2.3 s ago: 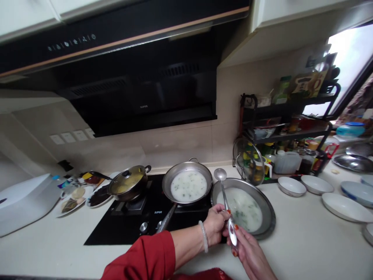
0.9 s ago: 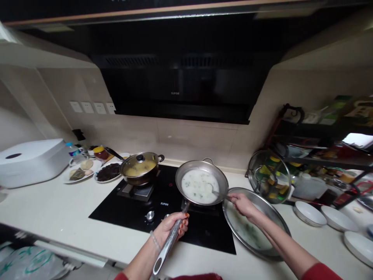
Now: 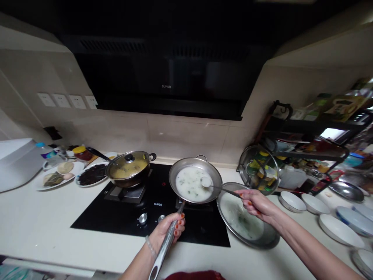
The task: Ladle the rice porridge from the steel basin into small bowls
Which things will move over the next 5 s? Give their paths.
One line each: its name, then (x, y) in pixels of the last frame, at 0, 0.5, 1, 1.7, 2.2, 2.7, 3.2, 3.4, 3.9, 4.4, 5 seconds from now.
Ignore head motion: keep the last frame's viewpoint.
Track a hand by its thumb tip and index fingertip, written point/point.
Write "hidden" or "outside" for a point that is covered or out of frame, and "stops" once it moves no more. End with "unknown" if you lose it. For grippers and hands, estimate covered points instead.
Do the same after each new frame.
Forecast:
long-handled steel ladle: (224, 190) (257, 209) (256, 203) (235, 195) (221, 190) (254, 202) (261, 212) (247, 198) (211, 194) (214, 195) (232, 195)
right hand: (241, 197)/(236, 191) (280, 221)/(272, 217) (275, 226)/(266, 214) unknown

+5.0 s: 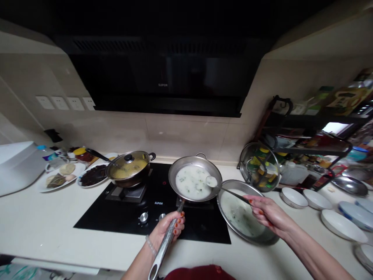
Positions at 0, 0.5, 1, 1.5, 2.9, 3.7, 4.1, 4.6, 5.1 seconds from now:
long-handled steel ladle: (231, 193) (260, 216) (230, 192) (210, 193) (258, 211) (230, 190) (214, 191) (214, 192) (223, 191)
right hand: (249, 202)/(244, 197) (278, 230)/(270, 226) (246, 206)/(239, 199) (221, 196)/(216, 195) (276, 223)/(269, 219) (243, 203)/(237, 196) (219, 193)/(215, 191) (226, 197)/(221, 194) (238, 199)/(233, 195)

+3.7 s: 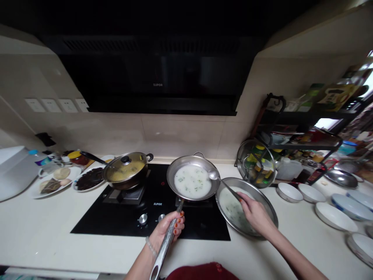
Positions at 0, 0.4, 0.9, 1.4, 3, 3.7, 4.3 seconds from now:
long-handled steel ladle: (228, 187) (213, 190) (213, 191) (221, 189) (212, 190) (216, 190) (218, 190)
right hand: (241, 200)/(235, 193) (217, 191)/(213, 190) (224, 195)/(219, 191) (236, 196)/(231, 192) (218, 192)/(215, 191) (227, 195)/(223, 191) (230, 196)/(225, 191)

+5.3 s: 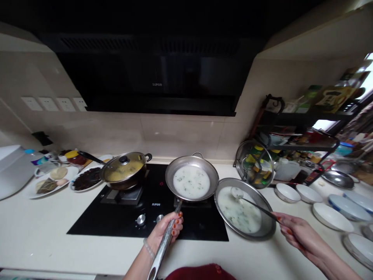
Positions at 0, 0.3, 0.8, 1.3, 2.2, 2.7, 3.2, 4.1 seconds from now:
long-handled steel ladle: (256, 205) (260, 213) (231, 189) (213, 190) (218, 190) (226, 190) (258, 210) (260, 212)
left hand: (181, 214)/(177, 217) (181, 214)/(177, 217) (181, 214)/(178, 218) (181, 214)/(177, 219) (181, 214)/(177, 216) (181, 213)/(176, 217) (180, 210)/(181, 214) (186, 222)/(183, 218)
right hand: (277, 217)/(271, 214) (278, 234)/(268, 225) (247, 200)/(240, 195) (218, 192)/(215, 191) (229, 196)/(225, 192) (242, 197)/(238, 193) (278, 223)/(272, 218) (273, 237)/(266, 225)

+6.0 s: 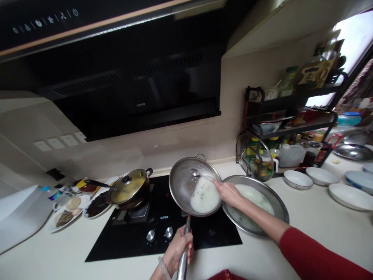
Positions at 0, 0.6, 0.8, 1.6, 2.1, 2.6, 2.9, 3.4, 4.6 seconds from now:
long-handled steel ladle: (209, 178) (209, 187) (203, 176) (214, 190) (225, 196) (231, 196) (232, 196) (257, 198) (227, 199)
right hand: (223, 190)/(212, 182) (228, 195)/(214, 189) (216, 186)/(206, 180) (229, 198)/(217, 192) (236, 203)/(229, 198) (242, 202)/(238, 197) (247, 203)/(242, 197) (277, 209)/(271, 203) (236, 211)/(230, 204)

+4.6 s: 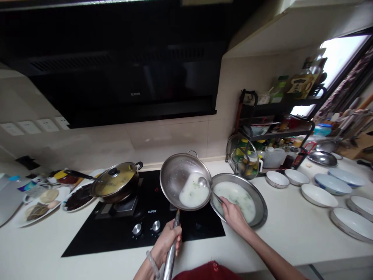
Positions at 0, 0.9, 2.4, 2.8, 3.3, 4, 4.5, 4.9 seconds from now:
long-handled steel ladle: (215, 194) (219, 195) (221, 197) (214, 202) (219, 200) (220, 198) (245, 199) (253, 194)
right hand: (223, 205)/(218, 199) (230, 202)/(227, 197) (233, 212)/(226, 203) (226, 208)/(222, 205) (231, 206)/(228, 202) (234, 205)/(231, 202) (260, 208)/(255, 204) (269, 223)/(259, 210)

